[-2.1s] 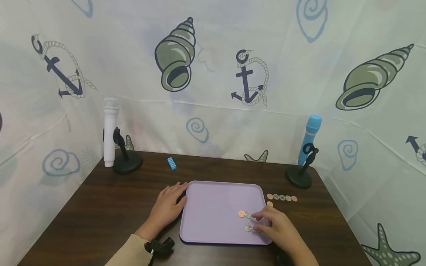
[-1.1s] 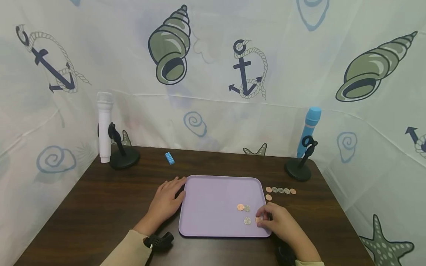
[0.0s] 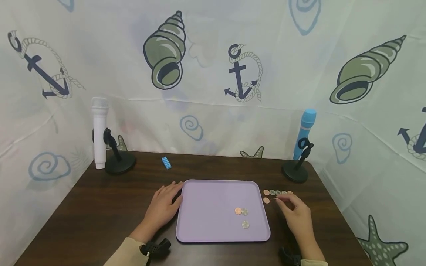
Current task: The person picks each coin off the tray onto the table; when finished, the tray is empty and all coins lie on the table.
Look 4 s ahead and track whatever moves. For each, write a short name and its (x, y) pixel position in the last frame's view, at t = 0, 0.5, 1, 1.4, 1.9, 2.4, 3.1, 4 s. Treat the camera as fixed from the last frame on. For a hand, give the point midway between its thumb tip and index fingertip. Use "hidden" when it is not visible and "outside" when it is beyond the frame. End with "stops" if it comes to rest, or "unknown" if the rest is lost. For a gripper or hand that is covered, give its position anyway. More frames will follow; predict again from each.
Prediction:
right hand: (271, 199) (274, 199) (274, 199) (272, 199) (271, 201) (268, 204) (265, 204) (264, 204)

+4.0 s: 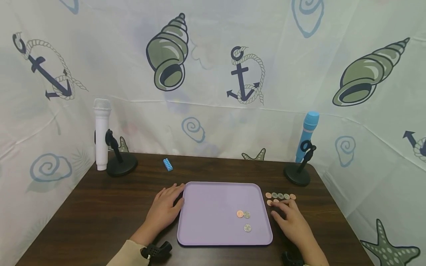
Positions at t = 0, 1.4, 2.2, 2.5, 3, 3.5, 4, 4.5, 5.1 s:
silver coin: (248, 228) (252, 227) (278, 203) (279, 204) (281, 201) (285, 202) (287, 205) (284, 203) (282, 204)
right hand: (266, 207) (245, 228) (273, 205) (275, 203) (277, 202) (281, 202) (282, 205) (279, 206) (275, 207)

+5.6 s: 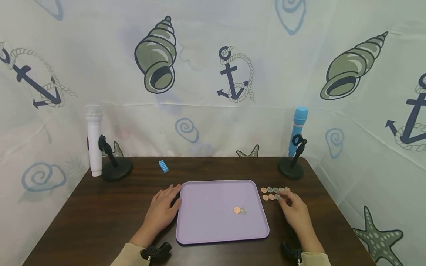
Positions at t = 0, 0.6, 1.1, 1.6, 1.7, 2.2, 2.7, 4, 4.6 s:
silver coin: (244, 211) (243, 210) (243, 211) (244, 210) (244, 211) (276, 190) (287, 189) (283, 196) (282, 197)
right hand: (272, 196) (237, 211) (238, 211) (240, 212) (240, 210) (271, 192) (283, 191) (279, 196) (277, 197)

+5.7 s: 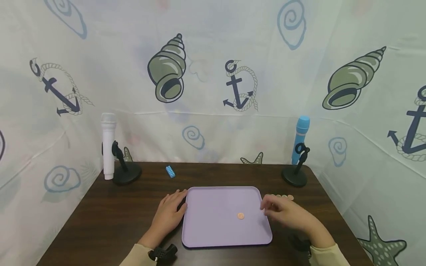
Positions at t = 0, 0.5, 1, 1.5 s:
copper coin: (241, 216) (240, 216) (250, 205) (259, 194)
right hand: (258, 209) (234, 217) (237, 218) (253, 196)

